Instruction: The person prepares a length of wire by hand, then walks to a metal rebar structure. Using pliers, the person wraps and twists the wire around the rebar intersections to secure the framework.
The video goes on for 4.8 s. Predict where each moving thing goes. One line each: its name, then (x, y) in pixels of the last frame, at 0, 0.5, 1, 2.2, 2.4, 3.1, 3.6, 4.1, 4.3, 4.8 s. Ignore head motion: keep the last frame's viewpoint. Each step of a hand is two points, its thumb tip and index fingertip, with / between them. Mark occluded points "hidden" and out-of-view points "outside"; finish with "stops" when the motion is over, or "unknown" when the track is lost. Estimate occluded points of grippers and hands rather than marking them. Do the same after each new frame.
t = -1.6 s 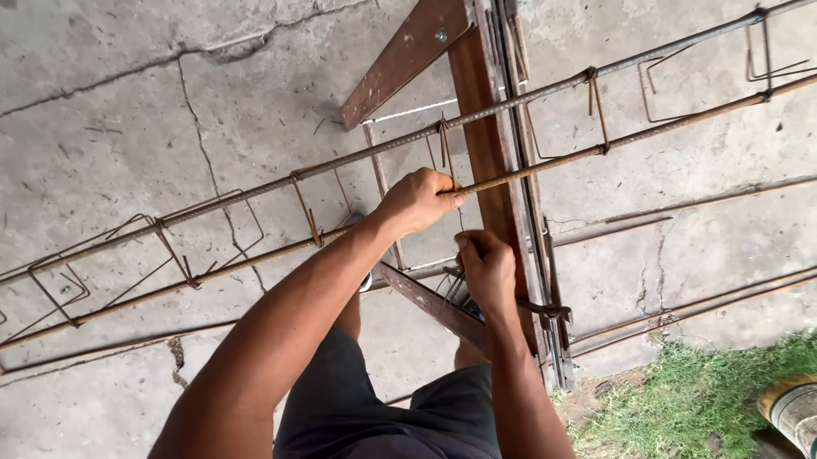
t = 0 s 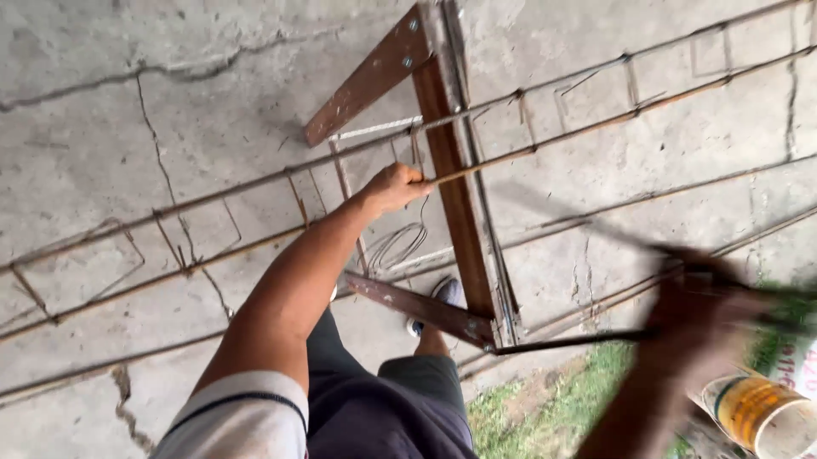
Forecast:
long-handled steel pliers: (651, 293) (629, 350) (474, 310) (452, 268) (450, 266) (446, 262) (435, 278) (438, 274) (435, 272) (458, 279)
coil of thin tie wire: (397, 246) (400, 244) (400, 248) (401, 246) (402, 245) (466, 264) stops
left hand: (434, 187)/(421, 197) (435, 191)/(429, 200) (430, 198)/(433, 196) (430, 183)/(431, 195) (431, 182)/(432, 195) (464, 205)/(433, 213) (445, 205)/(438, 218) (459, 215)/(440, 216) (458, 212)/(453, 221) (461, 217)/(455, 219)
right hand: (712, 268)/(748, 299) (655, 317)/(668, 314) (471, 335)/(460, 338) (440, 280)/(438, 292) (440, 278)/(441, 296) (439, 274)/(444, 279) (453, 334)/(429, 306) (428, 317)/(427, 323) (428, 314)/(433, 319) (479, 327)/(450, 313)

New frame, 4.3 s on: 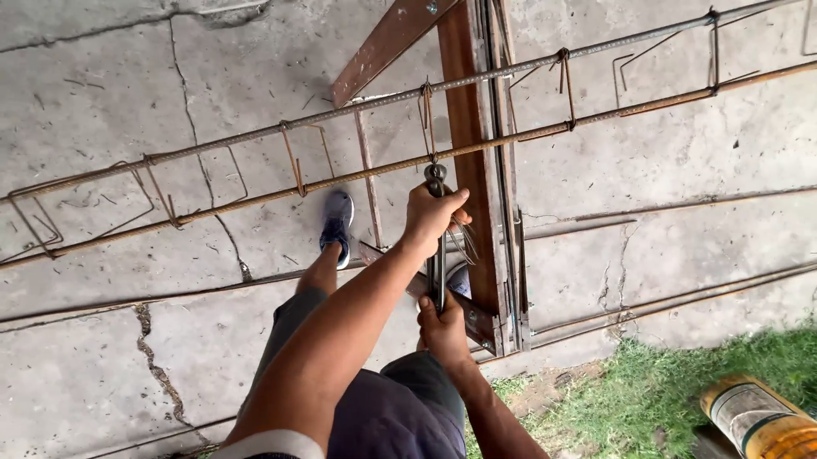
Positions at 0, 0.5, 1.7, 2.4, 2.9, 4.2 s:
long-handled steel pliers: (437, 255) (458, 267) (452, 268) (464, 277) (493, 234) (483, 302)
coil of thin tie wire: (463, 242) (463, 242) (463, 242) (463, 242) (432, 261) (409, 241)
left hand: (469, 192)/(463, 201) (469, 198)/(464, 199) (472, 179)/(468, 191) (484, 205)/(473, 205) (474, 216)/(486, 205) (433, 185)/(433, 193)
right hand: (425, 299)/(430, 305) (475, 322)/(446, 302) (470, 330)/(452, 309) (471, 330)/(468, 300) (509, 318)/(512, 270) (470, 367)/(474, 334)

